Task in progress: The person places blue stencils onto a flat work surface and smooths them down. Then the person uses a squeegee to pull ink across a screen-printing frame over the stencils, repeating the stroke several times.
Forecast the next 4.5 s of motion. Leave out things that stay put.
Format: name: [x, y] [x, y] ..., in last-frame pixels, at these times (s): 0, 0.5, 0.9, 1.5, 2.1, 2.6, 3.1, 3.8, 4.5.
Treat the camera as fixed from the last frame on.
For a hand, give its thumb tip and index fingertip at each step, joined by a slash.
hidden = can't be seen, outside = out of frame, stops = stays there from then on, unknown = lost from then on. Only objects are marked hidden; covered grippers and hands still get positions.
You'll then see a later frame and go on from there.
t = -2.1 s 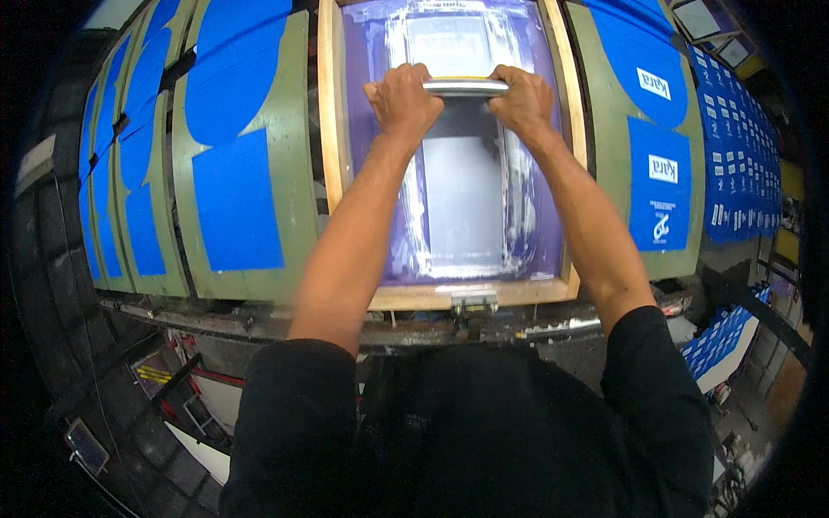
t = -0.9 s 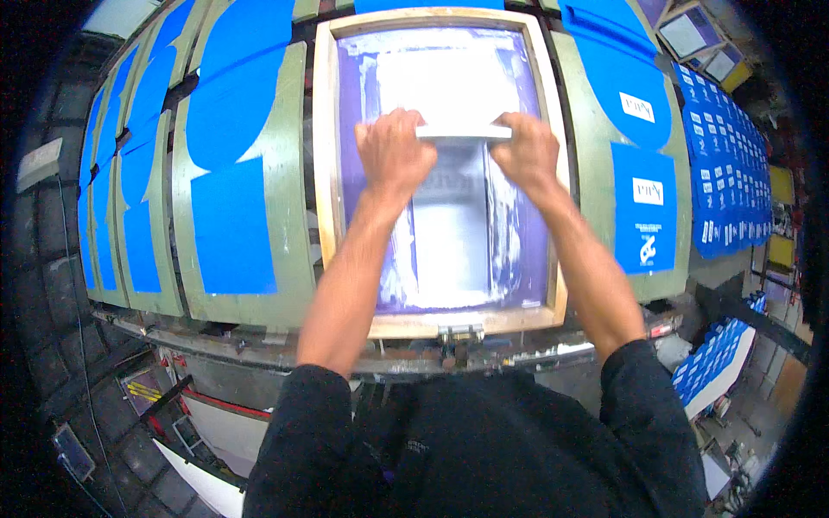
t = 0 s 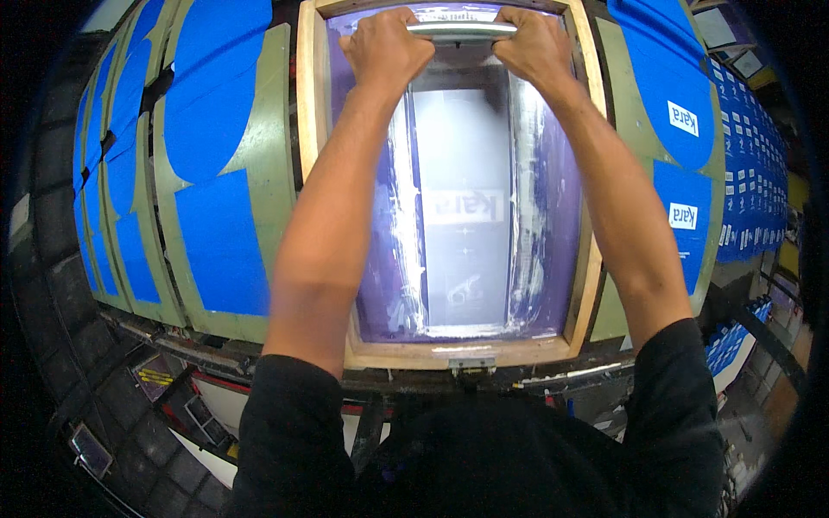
metal squeegee with yellow blade: [460, 32] [478, 203] [477, 307] [250, 364] [250, 364] [250, 364] [250, 364] [250, 364] [255, 347]
wooden screen-printing frame with purple mesh: [457, 168] [457, 168] [457, 168] [457, 168] [452, 142] [262, 162] [275, 163] [275, 169] [279, 182]
left hand: [411, 43]/[413, 30] [429, 217]/[434, 203] [436, 317]/[439, 310] [415, 353]/[385, 322] [310, 285]/[300, 273] [187, 291]/[182, 286] [194, 283]/[187, 270] [189, 286]/[169, 271] [234, 342]/[235, 335]
right hand: [504, 38]/[498, 24] [518, 219]/[511, 199] [510, 314]/[508, 300] [520, 360]/[538, 327] [568, 297]/[582, 286] [363, 283]/[383, 273] [373, 286]/[394, 276] [366, 295]/[400, 280] [294, 345]/[286, 337]

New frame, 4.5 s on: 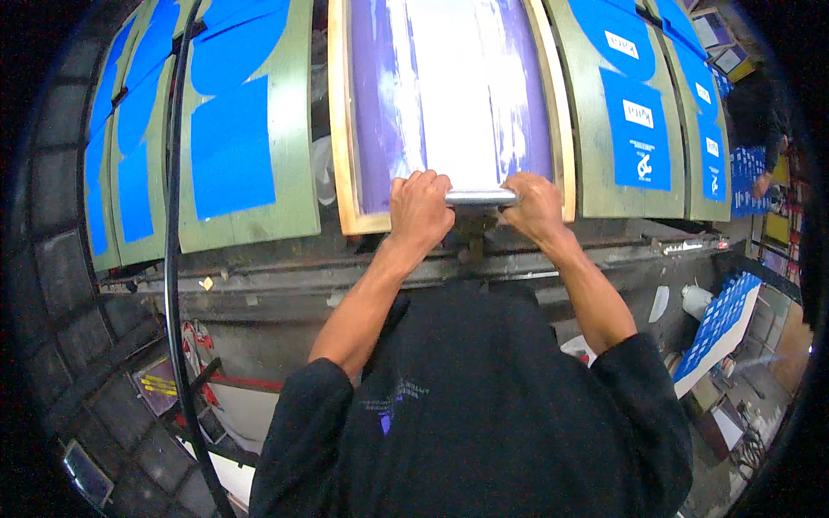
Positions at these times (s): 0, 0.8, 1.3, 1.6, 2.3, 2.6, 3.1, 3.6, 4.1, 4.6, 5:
metal squeegee with yellow blade: [477, 198] [443, 9] outside [448, 10] [467, 157] [464, 202] [443, 25] [439, 1] [451, 20] [470, 144] [473, 189]
left hand: [437, 204]/[445, 192] [417, 13]/[421, 3] outside [418, 12]/[417, 7] [432, 167]/[437, 157] [436, 216]/[440, 205] [422, 17]/[418, 11] outside [420, 16]/[422, 9] [436, 156]/[439, 145] [444, 213]/[448, 199]
right hand: [507, 201]/[506, 189] [475, 17]/[466, 5] outside [478, 14]/[472, 7] [496, 169]/[494, 158] [501, 214]/[499, 202] [490, 19]/[482, 6] [476, 1]/outside [481, 20]/[476, 10] [502, 157]/[498, 142] [506, 211]/[504, 198]

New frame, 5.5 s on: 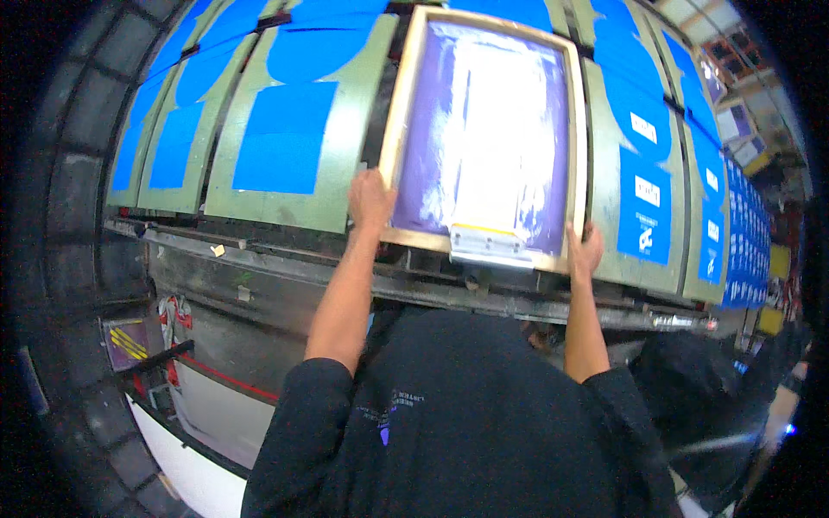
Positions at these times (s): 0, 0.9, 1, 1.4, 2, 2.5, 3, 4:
metal squeegee with yellow blade: [490, 246] [490, 246] [490, 246] [490, 246] [490, 246] [366, 216] [373, 135] [374, 93]
wooden screen-printing frame with purple mesh: [487, 132] [323, 91] [318, 98] [319, 109] [315, 122] stops
left hand: [394, 189]/[378, 181] [231, 161]/[228, 149] [227, 166]/[225, 154] [231, 175]/[229, 161] [227, 197]/[224, 167] [254, 203]/[258, 196] [226, 145]/[217, 119] [179, 242]/[176, 239]
right hand: [566, 224]/[588, 224] [395, 184]/[414, 183] [384, 184]/[403, 180] [386, 191]/[407, 186] [322, 198]/[361, 180] [304, 213]/[302, 202] [286, 113]/[275, 110] [291, 68]/[285, 72]

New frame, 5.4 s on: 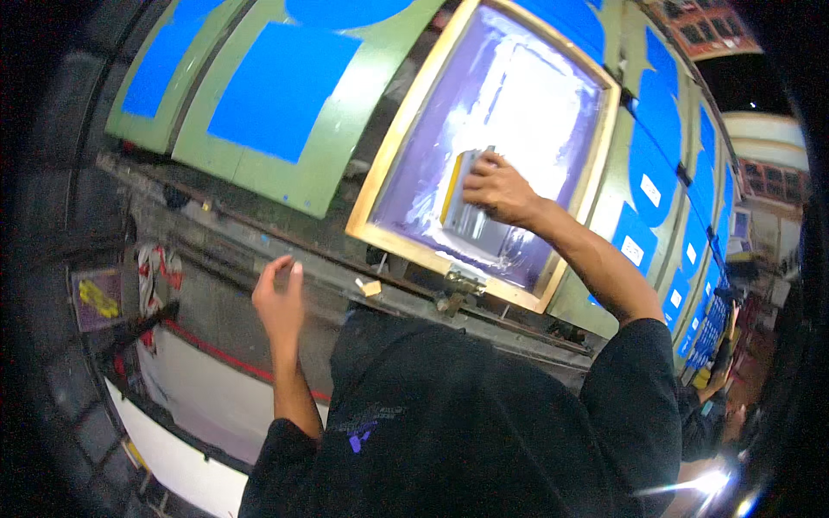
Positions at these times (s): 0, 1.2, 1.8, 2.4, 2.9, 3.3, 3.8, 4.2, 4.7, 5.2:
metal squeegee with yellow blade: [466, 197] [547, 52] [514, 139] [466, 250] [542, 98] [539, 78] [498, 180] [465, 247] [457, 255] [457, 255]
wooden screen-printing frame with purple mesh: [492, 149] [492, 149] [492, 149] [492, 149] [492, 149] [492, 149] [492, 149] [492, 149] [498, 137] [500, 126]
left hand: [295, 266]/[287, 259] [529, 36]/[536, 33] [491, 128]/[498, 121] [439, 251]/[451, 239] [518, 79]/[527, 72] [521, 64]/[524, 56] [471, 172]/[478, 165] [436, 251]/[447, 241] [386, 172]/[365, 142] [361, 147]/[355, 130]
right hand: [475, 198]/[471, 200] [570, 68]/[568, 54] [542, 159]/[541, 147] [494, 277]/[498, 262] [572, 112]/[573, 105] [567, 93]/[566, 81] [525, 202]/[526, 191] [489, 274]/[494, 263] [545, 253]/[567, 252] [552, 252]/[566, 250]

